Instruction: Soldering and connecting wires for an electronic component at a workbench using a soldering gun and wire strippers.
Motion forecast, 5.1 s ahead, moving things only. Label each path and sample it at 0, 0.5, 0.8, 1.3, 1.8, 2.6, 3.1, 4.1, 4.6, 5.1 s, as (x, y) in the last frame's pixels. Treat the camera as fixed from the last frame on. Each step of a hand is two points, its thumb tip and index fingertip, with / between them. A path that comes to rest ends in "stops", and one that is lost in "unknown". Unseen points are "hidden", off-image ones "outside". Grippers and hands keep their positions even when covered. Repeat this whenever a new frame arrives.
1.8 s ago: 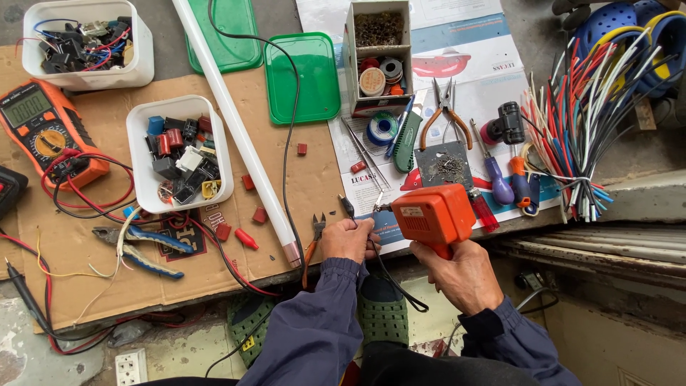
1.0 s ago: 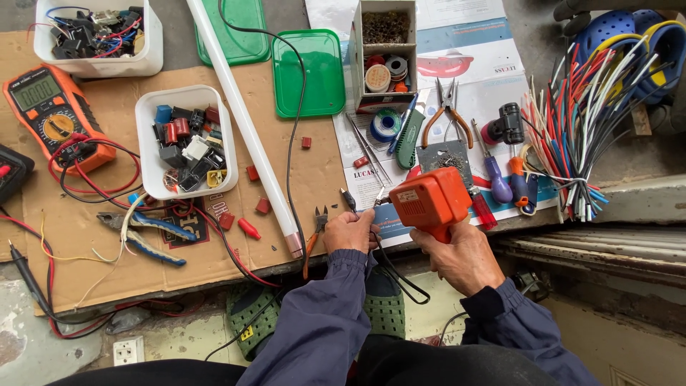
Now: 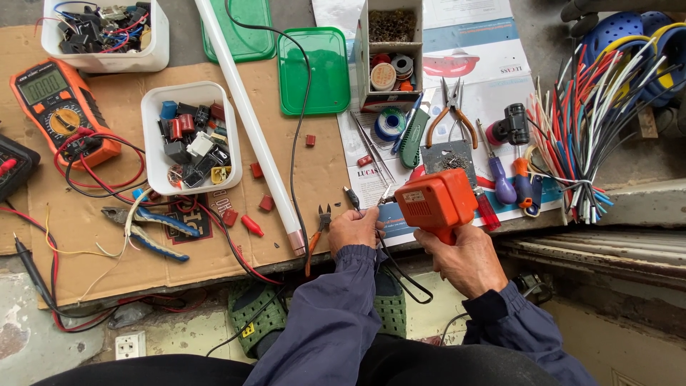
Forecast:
orange soldering gun: (437, 205) (438, 205) (438, 205) (439, 202) (438, 202) (514, 215) (524, 200) (525, 190) (520, 187) (514, 192)
right hand: (418, 231)/(426, 234) (418, 233)/(426, 235) (418, 233)/(428, 235) (416, 234)/(426, 244) (418, 233)/(427, 238) (476, 227)/(474, 238) (485, 214)/(482, 225) (484, 201)/(482, 217) (483, 199)/(479, 216) (475, 204)/(473, 221)

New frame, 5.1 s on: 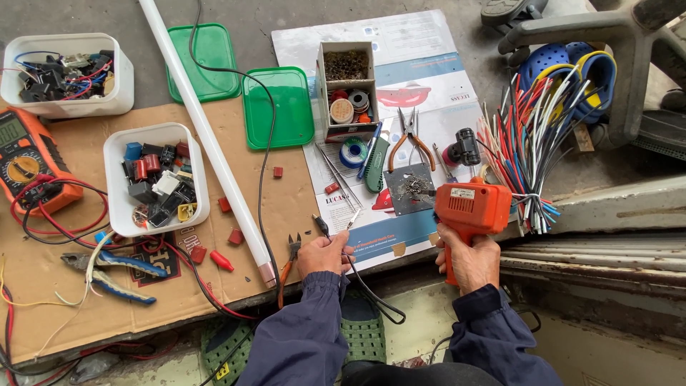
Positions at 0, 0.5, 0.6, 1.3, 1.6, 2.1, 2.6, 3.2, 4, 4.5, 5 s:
orange soldering gun: (471, 210) (469, 211) (469, 211) (419, 235) (413, 234) (410, 234) (405, 227) stops
right hand: (437, 223)/(437, 239) (438, 224)/(438, 239) (437, 226)/(438, 239) (399, 259)/(400, 268) (394, 260)/(395, 270) (391, 260)/(392, 267) (387, 259)/(395, 271) (390, 255)/(397, 264) stops

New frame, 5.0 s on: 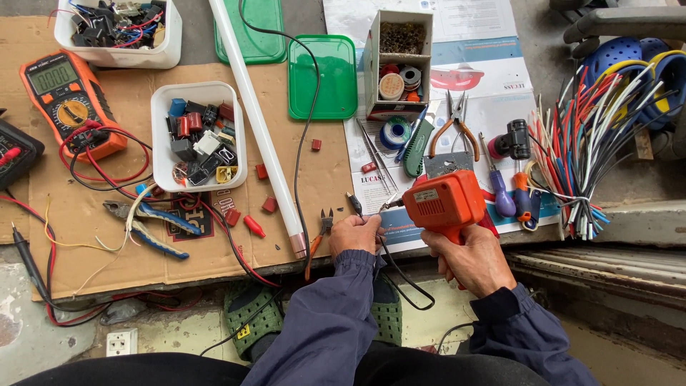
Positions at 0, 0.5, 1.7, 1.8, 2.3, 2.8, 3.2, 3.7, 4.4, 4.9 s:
orange soldering gun: (445, 207) (446, 207) (449, 206) (449, 207) (456, 212) (476, 220) (515, 240) (493, 220) (479, 216) (477, 217)
right hand: (425, 239)/(431, 250) (426, 239)/(432, 248) (426, 240)/(433, 255) (425, 240)/(433, 255) (428, 240)/(433, 252) (444, 239)/(447, 254) (490, 246)/(481, 248) (472, 220)/(453, 231) (450, 267)/(444, 284) (439, 246)/(453, 265)

